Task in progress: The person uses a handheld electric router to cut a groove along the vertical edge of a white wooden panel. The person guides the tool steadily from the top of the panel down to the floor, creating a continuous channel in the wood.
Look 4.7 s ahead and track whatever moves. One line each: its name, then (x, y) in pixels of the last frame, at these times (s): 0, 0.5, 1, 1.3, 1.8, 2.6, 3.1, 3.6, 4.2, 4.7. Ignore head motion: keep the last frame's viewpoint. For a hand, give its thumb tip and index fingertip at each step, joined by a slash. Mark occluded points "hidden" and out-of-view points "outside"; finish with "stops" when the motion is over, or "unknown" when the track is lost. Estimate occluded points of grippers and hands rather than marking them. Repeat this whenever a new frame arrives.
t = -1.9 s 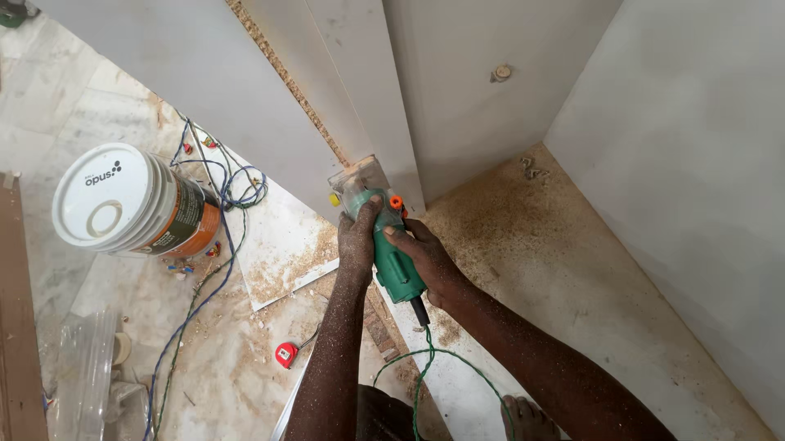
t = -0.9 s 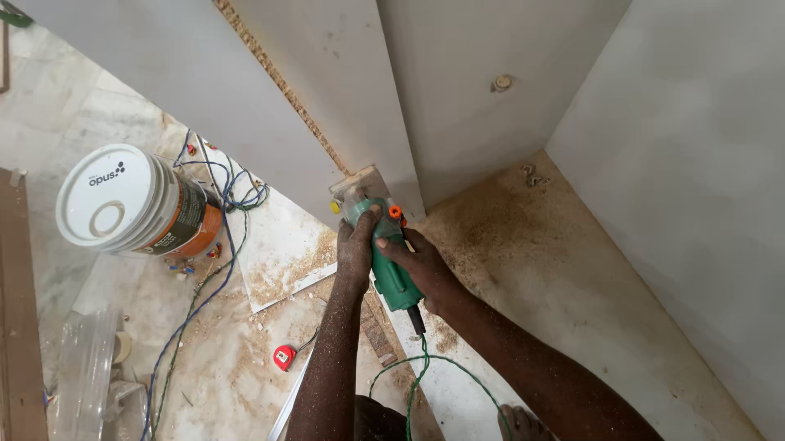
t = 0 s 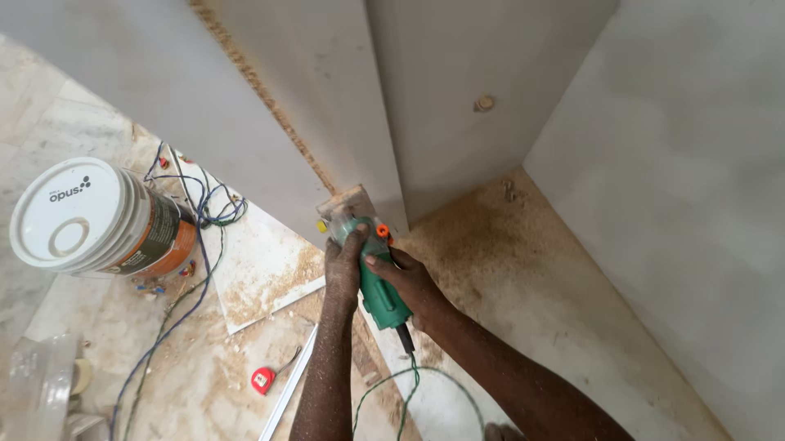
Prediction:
left hand: (360, 227)/(355, 228) (366, 225)/(373, 234) (365, 228)/(360, 233) (365, 227)/(362, 231) (366, 229)/(363, 236) (368, 229)/(378, 235) (368, 229)/(365, 232) stops

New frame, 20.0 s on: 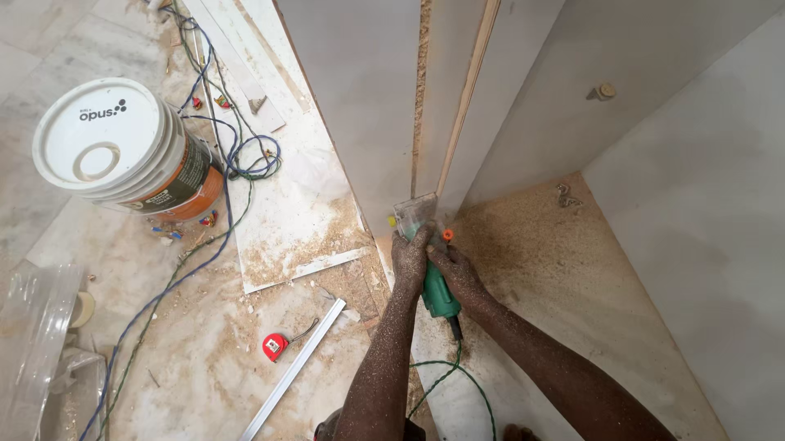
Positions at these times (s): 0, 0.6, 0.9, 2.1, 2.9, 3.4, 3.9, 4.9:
green handheld electric router: (430, 262) (430, 262) (431, 262) (431, 264) (425, 265) (423, 268) (422, 269) (418, 273)
left hand: (428, 226)/(417, 228) (429, 226)/(418, 227) (428, 226)/(420, 226) (429, 230)/(416, 234) (422, 230)/(420, 226) (418, 233)/(414, 233) stops
right hand: (431, 247)/(426, 249) (430, 247)/(429, 249) (432, 247)/(430, 249) (434, 250)/(431, 252) (429, 254)/(432, 252) (423, 257)/(426, 257) (427, 260)/(424, 263) (418, 265)/(426, 269)

